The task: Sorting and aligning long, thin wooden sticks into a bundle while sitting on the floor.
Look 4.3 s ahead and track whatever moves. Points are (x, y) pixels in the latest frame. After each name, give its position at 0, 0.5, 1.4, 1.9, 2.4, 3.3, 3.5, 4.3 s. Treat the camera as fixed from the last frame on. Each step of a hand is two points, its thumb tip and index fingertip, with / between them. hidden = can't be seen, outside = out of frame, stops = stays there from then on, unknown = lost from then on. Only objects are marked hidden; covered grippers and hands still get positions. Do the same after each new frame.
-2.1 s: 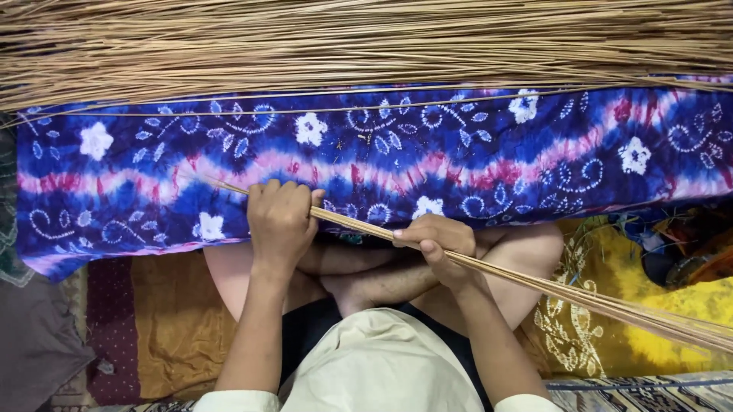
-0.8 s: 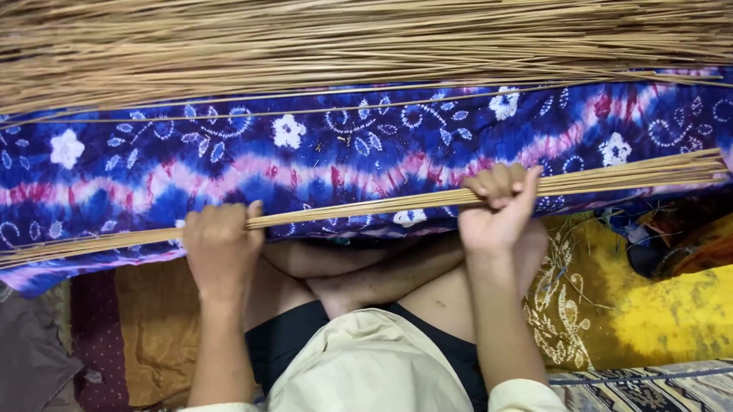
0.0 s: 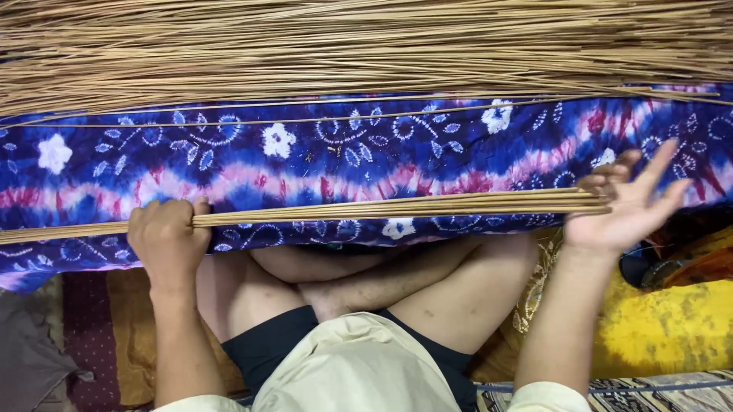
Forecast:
bundle of thin wooden sticks: (300, 213) (289, 212) (286, 205) (284, 210) (275, 214) (261, 215) (260, 212) (240, 206)
left hand: (195, 201)/(189, 228) (207, 197)/(202, 229) (243, 204)/(229, 206) (256, 191)/(246, 214) (252, 190)/(250, 213) (251, 193)/(247, 218) (250, 187)/(246, 215) (287, 207)/(277, 197)
right hand: (690, 188)/(680, 142) (632, 154)/(586, 134) (624, 160)/(605, 141) (647, 163)/(635, 131) (546, 159)/(499, 155) (493, 185)/(481, 194) (454, 216)/(468, 196) (463, 199)/(476, 183)

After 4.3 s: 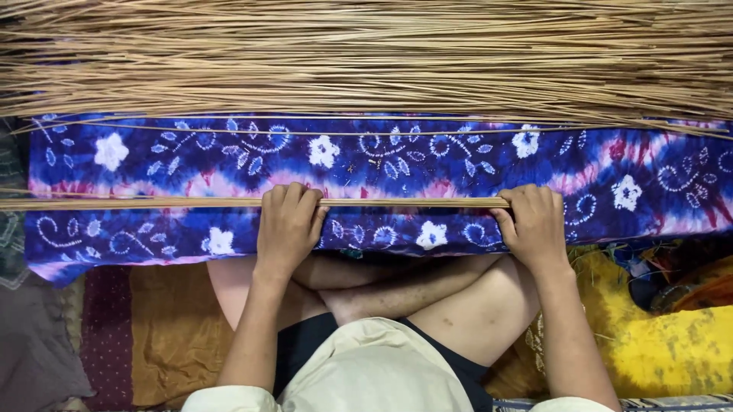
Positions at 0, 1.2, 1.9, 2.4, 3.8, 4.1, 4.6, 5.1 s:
right hand: (488, 208)/(500, 195) (485, 217)/(484, 202) stops

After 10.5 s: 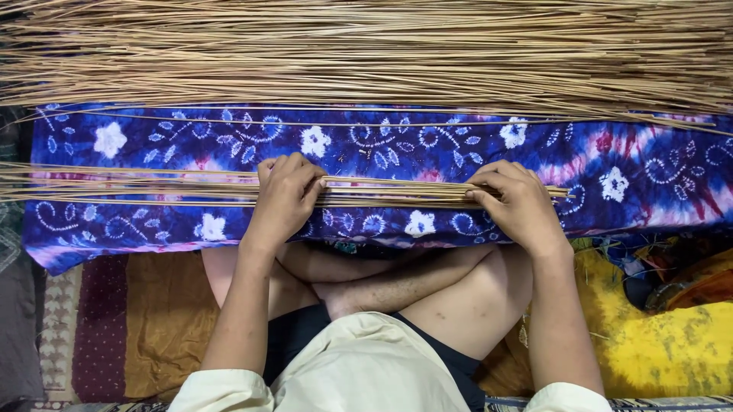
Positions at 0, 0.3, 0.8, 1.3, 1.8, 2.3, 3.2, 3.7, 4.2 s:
left hand: (324, 183)/(325, 180) (322, 182)/(325, 180) (323, 177)/(322, 179) (323, 181)/(323, 182) (324, 182)/(325, 180) (324, 182)/(327, 179) (325, 186)/(329, 184) (333, 222)/(324, 174) (327, 211)/(304, 200)
right hand: (473, 196)/(469, 186) (473, 193)/(471, 188) (470, 192)/(468, 184) (477, 196)/(473, 188) (479, 195)/(473, 186) (473, 193)/(469, 186) (476, 193)/(472, 187) (456, 235)/(458, 179) (460, 220)/(476, 208)

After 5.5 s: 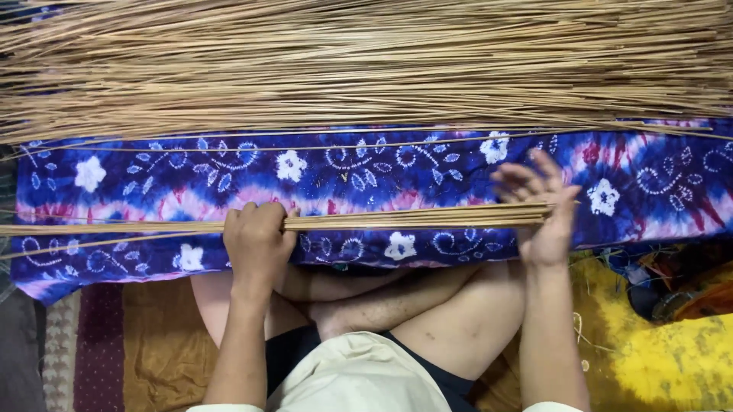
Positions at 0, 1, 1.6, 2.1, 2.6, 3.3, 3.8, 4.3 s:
single thin wooden stick: (321, 148) (321, 148) (321, 148) (321, 148) (321, 148) (322, 154) (327, 160) (328, 232)
left hand: (297, 211)/(283, 224) (307, 208)/(294, 225) (253, 210)/(246, 223) (267, 205)/(262, 226) (285, 224)/(264, 218) (296, 173)/(291, 153) (289, 166)/(285, 162) (307, 235)/(298, 245)
right hand: (586, 185)/(538, 149) (623, 198)/(582, 157) (651, 207)/(612, 152) (469, 223)/(479, 211) (492, 217)/(506, 195) (473, 170)/(463, 149) (466, 157)/(468, 157) (401, 226)/(416, 226)

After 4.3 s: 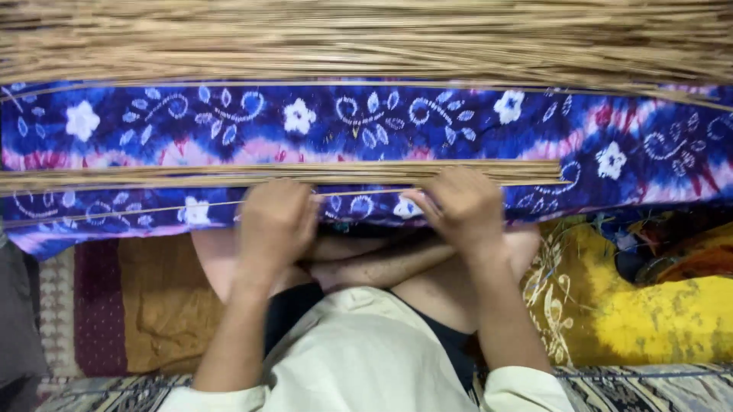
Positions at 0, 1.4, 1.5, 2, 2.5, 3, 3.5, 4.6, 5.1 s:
bundle of thin wooden sticks: (281, 174) (281, 174) (281, 174) (281, 174) (293, 181) (304, 177) (306, 185) (307, 185) (283, 194)
single thin wooden stick: (338, 193) (345, 196) (341, 186) (325, 182) hidden hidden hidden hidden hidden
left hand: (315, 196)/(306, 206) (313, 199)/(297, 212) (278, 192)/(262, 203) (261, 193)/(255, 196) (290, 185)/(290, 182) (323, 193)/(305, 159) (330, 194)/(312, 165) (323, 195)/(308, 166) (270, 176)/(258, 196)
right hand: (411, 191)/(426, 192) (412, 200)/(410, 198) (444, 195)/(443, 193) (475, 188)/(477, 184) (454, 180)/(453, 176) (476, 197)/(479, 165) (514, 206)/(521, 190) (534, 195)/(532, 172) (515, 211)/(536, 160)

